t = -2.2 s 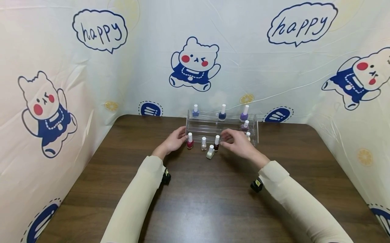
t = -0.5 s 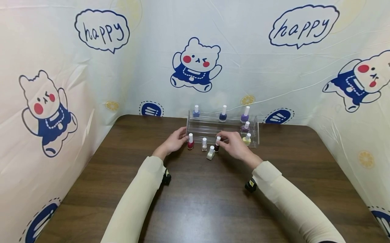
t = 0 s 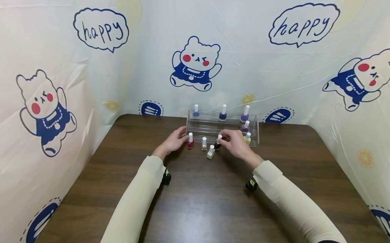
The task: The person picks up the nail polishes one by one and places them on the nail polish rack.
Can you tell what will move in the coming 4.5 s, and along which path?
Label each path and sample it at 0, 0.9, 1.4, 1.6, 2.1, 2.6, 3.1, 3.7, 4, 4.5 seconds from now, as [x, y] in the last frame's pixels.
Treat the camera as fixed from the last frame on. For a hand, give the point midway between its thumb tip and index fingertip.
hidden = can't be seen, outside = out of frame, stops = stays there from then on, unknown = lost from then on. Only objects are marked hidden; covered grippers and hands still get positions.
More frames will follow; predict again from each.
dark maroon nail polish bottle: [218, 143] [221, 138] [222, 128] [223, 126] stops
right hand: [212, 139] [215, 132] [217, 122] [217, 118] [218, 115] [217, 117] stops

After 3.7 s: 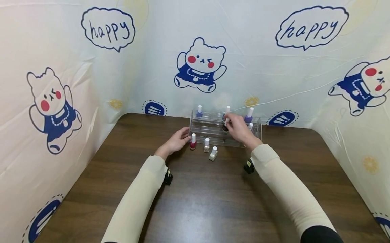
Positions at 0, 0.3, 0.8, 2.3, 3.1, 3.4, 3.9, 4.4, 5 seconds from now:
right hand: [219, 120] [219, 121] [219, 120] [223, 124] [214, 130] [210, 131] [202, 131] [194, 132] [187, 137]

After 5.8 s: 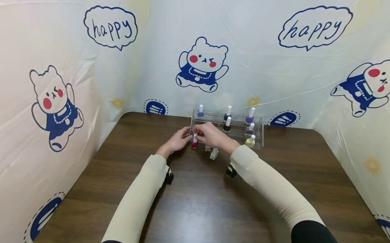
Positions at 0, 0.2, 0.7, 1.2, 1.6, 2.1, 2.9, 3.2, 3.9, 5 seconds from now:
red nail polish bottle: [194, 142] [195, 141] [200, 131] [201, 126] [202, 123] stops
right hand: [188, 136] [189, 134] [195, 125] [196, 120] [196, 116] [195, 115] [194, 115] [194, 115] [200, 119] [206, 144]

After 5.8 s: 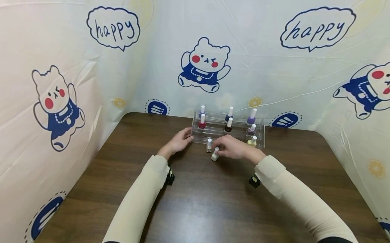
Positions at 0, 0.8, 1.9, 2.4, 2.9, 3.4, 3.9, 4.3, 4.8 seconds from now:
pale green nail polish bottle: [215, 155] [216, 154] [217, 150] [221, 142] [225, 137] stops
right hand: [209, 152] [209, 153] [210, 149] [214, 141] [218, 136] [219, 136] stops

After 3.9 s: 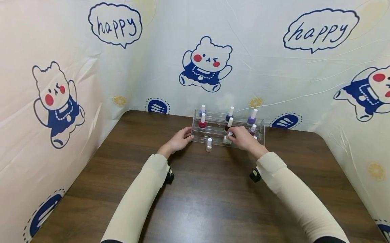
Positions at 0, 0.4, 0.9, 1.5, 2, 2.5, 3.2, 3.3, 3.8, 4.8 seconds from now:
right hand: [221, 136] [221, 137] [221, 137] [223, 138] [225, 137] [227, 140] [223, 144] [221, 144] [217, 145] [207, 144]

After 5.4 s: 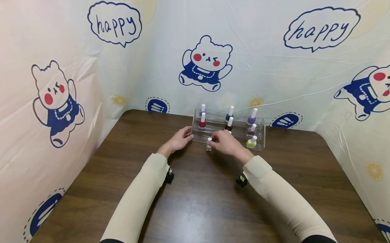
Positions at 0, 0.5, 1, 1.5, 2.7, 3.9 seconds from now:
right hand: [204, 143] [202, 141] [203, 142] [204, 142] [202, 134] unknown

